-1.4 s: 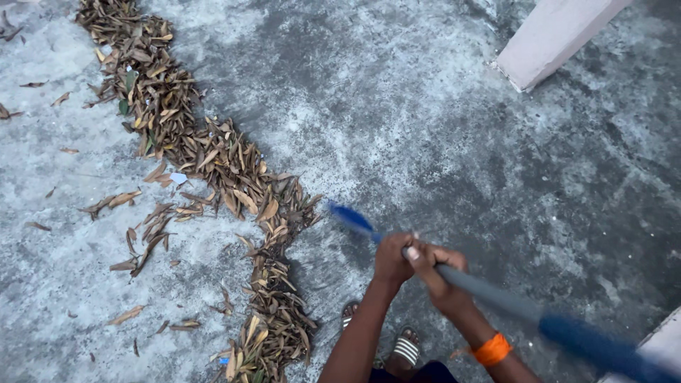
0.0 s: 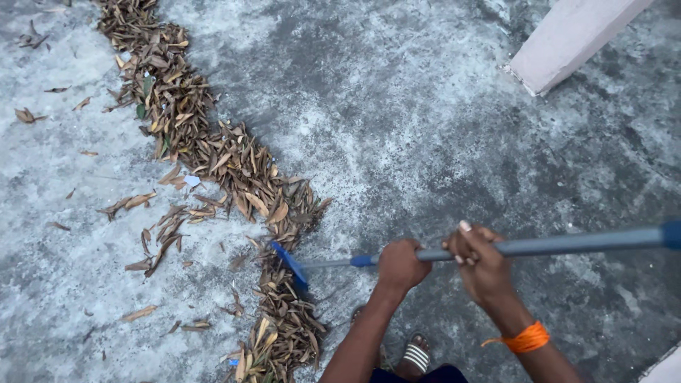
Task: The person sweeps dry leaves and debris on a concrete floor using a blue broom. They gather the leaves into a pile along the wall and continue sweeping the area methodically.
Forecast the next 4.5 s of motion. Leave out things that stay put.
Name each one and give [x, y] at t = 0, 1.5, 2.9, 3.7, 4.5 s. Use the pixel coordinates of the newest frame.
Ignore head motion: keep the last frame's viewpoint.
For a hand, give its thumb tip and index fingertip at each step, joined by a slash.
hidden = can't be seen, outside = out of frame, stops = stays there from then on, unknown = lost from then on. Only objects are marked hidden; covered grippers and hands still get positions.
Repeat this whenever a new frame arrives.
blue broom with grey handle: [434, 255] [449, 209] [440, 149] [390, 173] [367, 190]
long pile of dry leaves: [234, 170] [239, 146] [239, 146] [218, 127] [213, 136]
left hand: [425, 257]/[422, 255] [432, 196]/[422, 198] [442, 155]/[430, 163] [387, 186]/[385, 187] [365, 198]/[363, 201]
right hand: [468, 225]/[478, 256] [425, 188]/[427, 199] [463, 115]/[471, 140] [410, 132]/[418, 157] [374, 157]/[385, 177]

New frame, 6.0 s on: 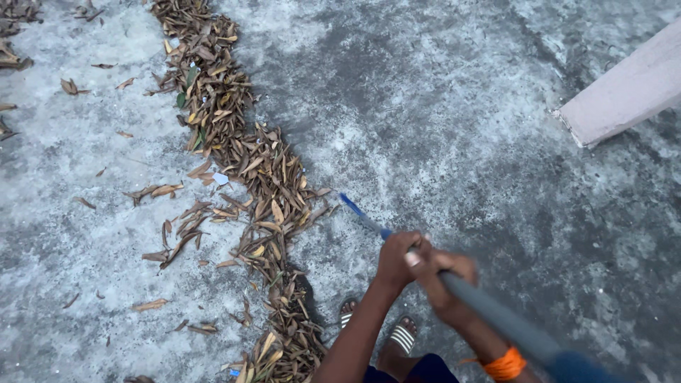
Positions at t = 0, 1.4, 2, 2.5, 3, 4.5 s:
blue broom with grey handle: [442, 277] [423, 254] [421, 262] [435, 217] [436, 217] [403, 165]
long pile of dry leaves: [262, 176] [260, 171] [256, 169] [267, 145] [273, 135] [269, 103]
left hand: [430, 252]/[418, 253] [416, 256]/[414, 257] [399, 250]/[388, 248] [425, 225]/[422, 225] [410, 204]/[403, 206] [399, 172]/[393, 175]
right hand: [417, 261]/[434, 285] [442, 229]/[452, 254] [392, 246]/[411, 266] [473, 184]/[482, 215] [414, 191]/[411, 206] [418, 139]/[424, 159]

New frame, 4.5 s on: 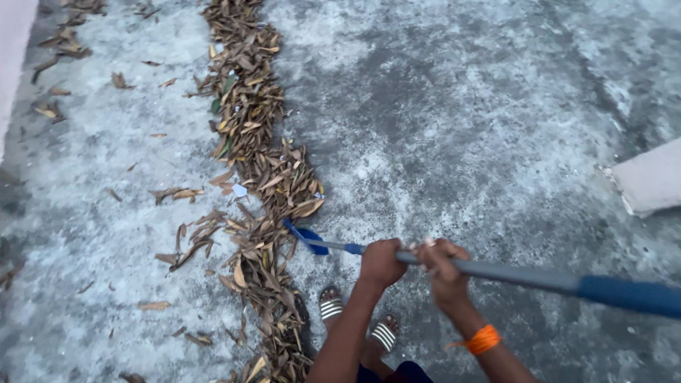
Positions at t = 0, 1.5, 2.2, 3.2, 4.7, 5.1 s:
blue broom with grey handle: [410, 257] [376, 211] [361, 195] [341, 199] [340, 188] [353, 150]
long pile of dry leaves: [271, 183] [226, 129] [211, 130] [203, 138] [214, 125] [220, 97]
left hand: [407, 256]/[400, 257] [367, 204]/[360, 200] [374, 199]/[363, 201] [356, 198]/[347, 200] [343, 194]/[341, 198] [371, 147]/[359, 158]
right hand: [428, 243]/[431, 267] [343, 185]/[352, 207] [360, 183]/[355, 188] [327, 195]/[333, 210] [348, 164]/[352, 183] [356, 136]/[353, 148]

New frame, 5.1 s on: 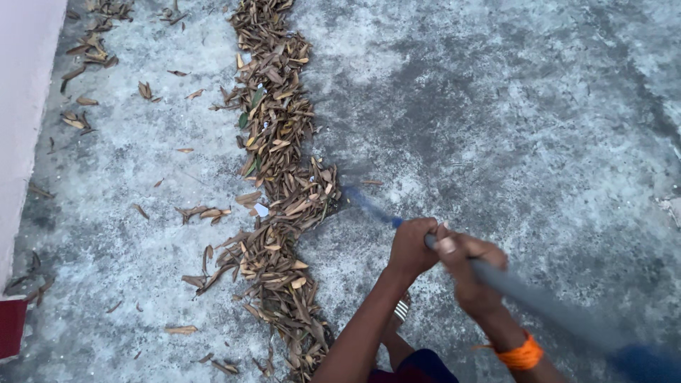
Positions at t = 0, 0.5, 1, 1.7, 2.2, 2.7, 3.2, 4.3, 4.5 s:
blue broom with grey handle: [434, 243] [439, 230] [450, 204] [398, 200] [371, 201] [372, 180] [352, 198] [350, 198] [362, 183]
long pile of dry leaves: [287, 189] [297, 169] [306, 156] [267, 122] [231, 120] [210, 110] [224, 130] [228, 126] [219, 121]
left hand: [448, 231]/[432, 241] [445, 227]/[434, 232] [467, 199]/[454, 207] [405, 199]/[398, 206] [367, 210]/[369, 208] [393, 176]/[381, 188] [357, 203]/[355, 203] [347, 206]/[346, 209] [359, 193]/[358, 195]
right hand: [448, 242]/[445, 257] [454, 224]/[456, 242] [472, 198]/[466, 221] [413, 174]/[403, 197] [393, 164]/[393, 191] [377, 162]/[373, 181] [353, 188]/[364, 204] [356, 178]/[365, 195] [370, 161]/[372, 178]

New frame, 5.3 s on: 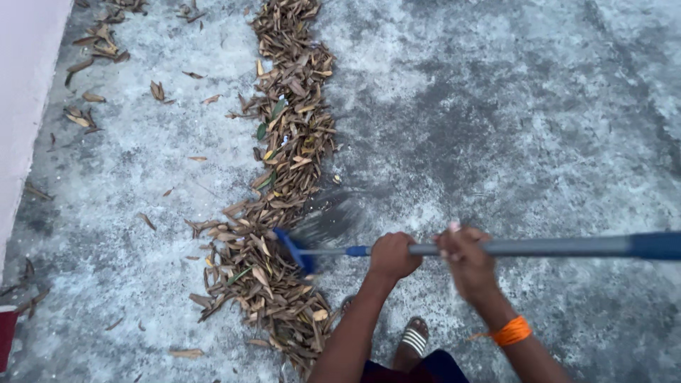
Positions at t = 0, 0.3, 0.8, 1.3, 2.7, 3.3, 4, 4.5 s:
blue broom with grey handle: [426, 250] [446, 244] [409, 256] [446, 255] [415, 267] [443, 214] [411, 210] [430, 177]
long pile of dry leaves: [287, 186] [286, 190] [291, 184] [285, 184] [283, 176] [300, 150] [302, 148] [321, 134]
left hand: [415, 251]/[414, 254] [434, 242]/[433, 248] [415, 260]/[412, 254] [438, 254]/[437, 256] [397, 251]/[387, 247] [433, 220]/[429, 220] [402, 219]/[399, 219] [436, 181]/[429, 171]
right hand: [448, 234]/[451, 257] [490, 222]/[499, 256] [414, 249]/[431, 268] [485, 238]/[495, 272] [387, 253]/[408, 273] [491, 182]/[501, 214] [436, 178]/[438, 205] [434, 163]/[431, 176]

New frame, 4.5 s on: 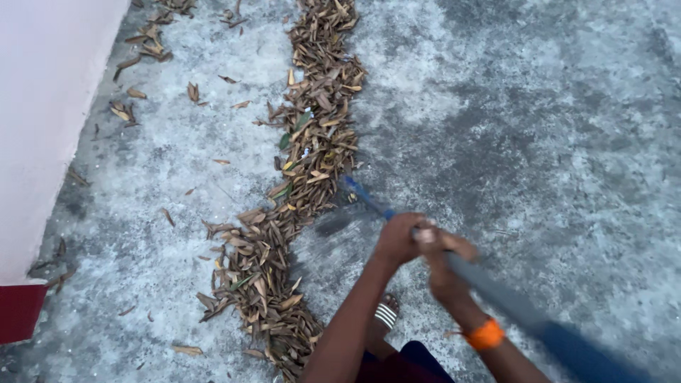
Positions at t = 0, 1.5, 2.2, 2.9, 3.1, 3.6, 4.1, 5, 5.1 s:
blue broom with grey handle: [426, 240] [390, 185] [377, 184] [373, 155] [371, 173] [385, 154] [380, 183] [405, 155] [403, 159]
long pile of dry leaves: [311, 189] [279, 121] [274, 113] [257, 91] [269, 102] [267, 101] [280, 104] [284, 76] [289, 82]
left hand: [435, 239]/[430, 226] [384, 195]/[383, 197] [374, 189]/[367, 194] [392, 160]/[383, 162] [378, 181]/[376, 180] [387, 160]/[386, 165] [370, 184]/[366, 182] [404, 153]/[399, 143] [399, 156]/[393, 154]
right hand: [425, 236]/[421, 248] [430, 142]/[418, 175] [368, 154]/[369, 180] [367, 139]/[370, 158] [365, 149]/[375, 170] [409, 115]/[412, 144] [353, 158]/[366, 177] [377, 123]/[389, 145] [373, 129]/[388, 146]

